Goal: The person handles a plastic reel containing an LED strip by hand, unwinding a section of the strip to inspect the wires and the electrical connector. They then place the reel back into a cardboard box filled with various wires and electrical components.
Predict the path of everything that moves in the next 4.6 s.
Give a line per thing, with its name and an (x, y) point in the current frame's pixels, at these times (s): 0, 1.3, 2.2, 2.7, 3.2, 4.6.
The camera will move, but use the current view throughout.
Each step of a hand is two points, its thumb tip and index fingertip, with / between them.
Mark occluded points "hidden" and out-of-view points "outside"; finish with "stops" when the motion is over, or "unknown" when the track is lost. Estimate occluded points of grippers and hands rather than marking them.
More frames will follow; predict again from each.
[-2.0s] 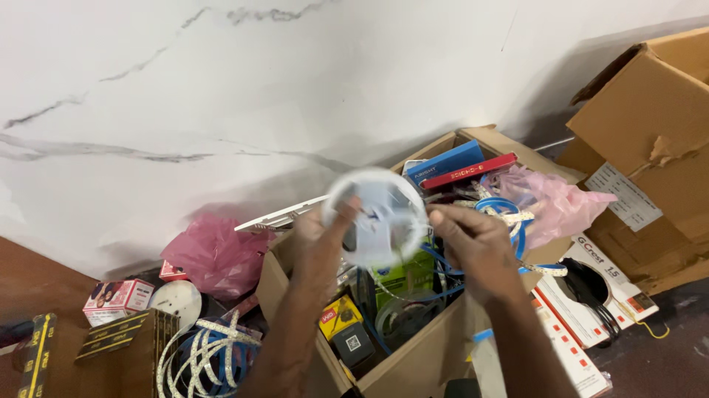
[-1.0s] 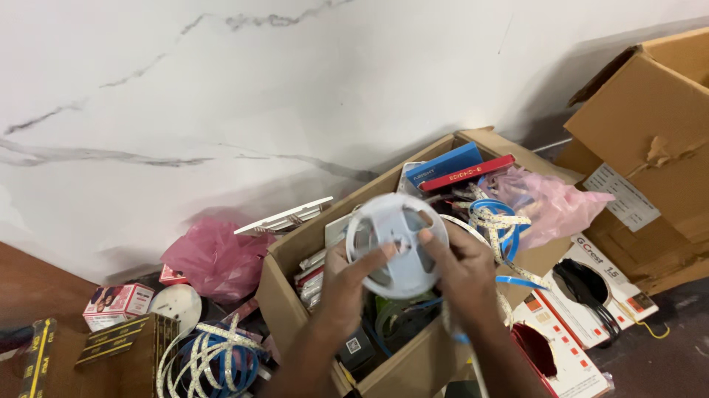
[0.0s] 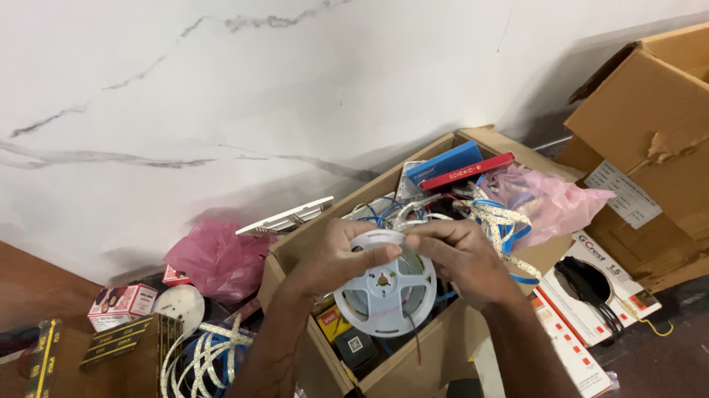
white plastic reel with LED strip: (384, 282) (382, 263) (388, 272) (387, 253) (375, 257) (303, 217)
left hand: (383, 253)/(385, 248) (383, 246)/(380, 232) (377, 245)/(380, 244) (363, 234)/(372, 236) (356, 224)/(362, 225) (273, 196)/(288, 196)
right hand: (416, 239)/(405, 242) (424, 243)/(425, 226) (419, 254)/(416, 234) (414, 253)/(409, 230) (412, 260)/(407, 233) (605, 299)/(594, 229)

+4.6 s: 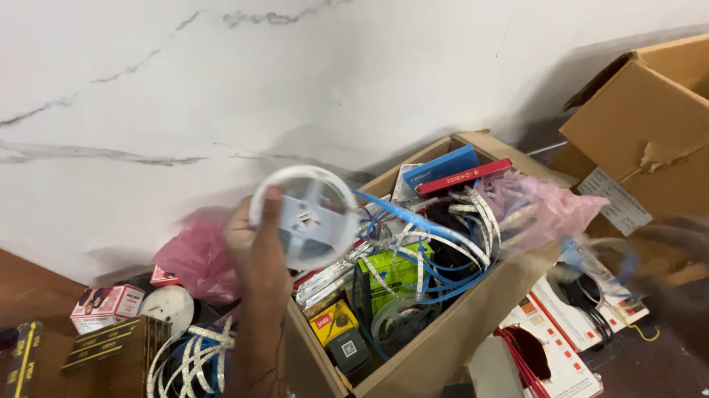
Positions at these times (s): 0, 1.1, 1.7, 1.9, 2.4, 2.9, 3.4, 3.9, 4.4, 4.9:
white plastic reel with LED strip: (305, 218) (356, 206) (384, 215) (395, 255) (358, 225) (371, 273) (351, 233) (376, 283) (348, 223) (372, 270)
left hand: (275, 196)/(289, 197) (339, 229)/(342, 216) (392, 249)/(392, 247) (353, 231)/(368, 238) (334, 218)/(337, 209) (362, 249)/(367, 251) (327, 235)/(318, 222) (362, 239)/(362, 221) (305, 210)/(317, 210) (340, 241)/(350, 226)
right hand: (607, 307)/(598, 236) (391, 244)/(400, 207) (417, 227)/(410, 204) (427, 225)/(410, 220) (400, 258)/(402, 229) (407, 249)/(399, 235) (390, 271)/(389, 226) (413, 246)/(397, 231) (401, 254)/(407, 217) (417, 240)/(407, 229)

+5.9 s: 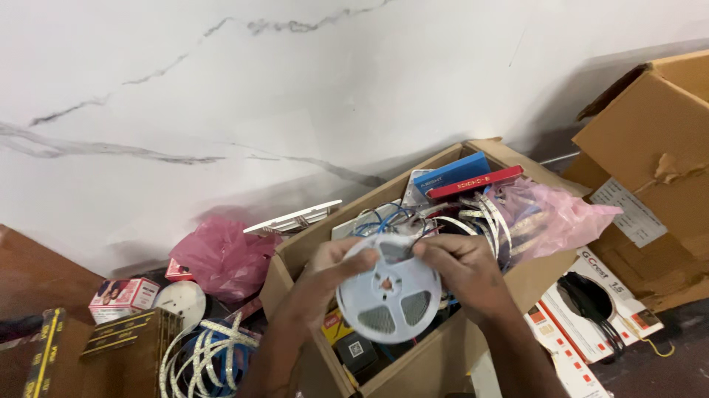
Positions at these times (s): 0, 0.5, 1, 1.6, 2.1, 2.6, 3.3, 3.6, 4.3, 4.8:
white plastic reel with LED strip: (388, 287) (365, 235) (377, 250) (381, 228) (374, 236) (390, 246) (364, 247) (360, 242) (348, 242) (348, 243)
left hand: (375, 260)/(389, 259) (338, 233)/(342, 224) (356, 235)/(367, 238) (370, 244)/(373, 235) (347, 235)/(369, 225) (353, 271)/(380, 238) (348, 246)/(357, 230) (342, 241)/(350, 225) (327, 239)/(334, 227) (326, 242)/(335, 227)
right hand: (417, 248)/(409, 253) (408, 252)/(411, 225) (432, 233)/(419, 226) (433, 242)/(423, 216) (423, 233)/(413, 224) (429, 237)/(420, 228) (423, 261)/(421, 232) (436, 256)/(431, 240) (428, 258)/(427, 234) (421, 265)/(426, 258)

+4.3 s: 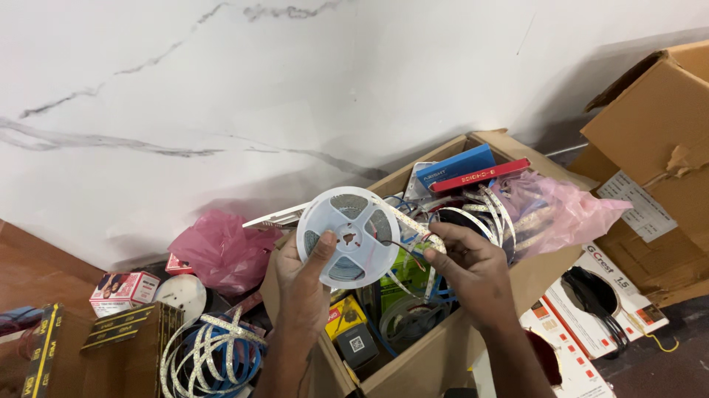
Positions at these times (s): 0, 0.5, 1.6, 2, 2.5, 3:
white plastic reel with LED strip: (349, 238) (349, 238) (409, 274) (364, 257) (362, 258) (345, 293)
left hand: (327, 235)/(334, 222) (326, 238)/(335, 222) (385, 259)/(398, 247) (335, 255)/(361, 239) (328, 250)/(353, 236) (325, 276)/(345, 255)
right hand: (431, 254)/(431, 229) (423, 261)/(429, 254) (431, 268)/(420, 242) (471, 243)/(456, 241) (443, 248)/(434, 252) (532, 226)/(521, 233)

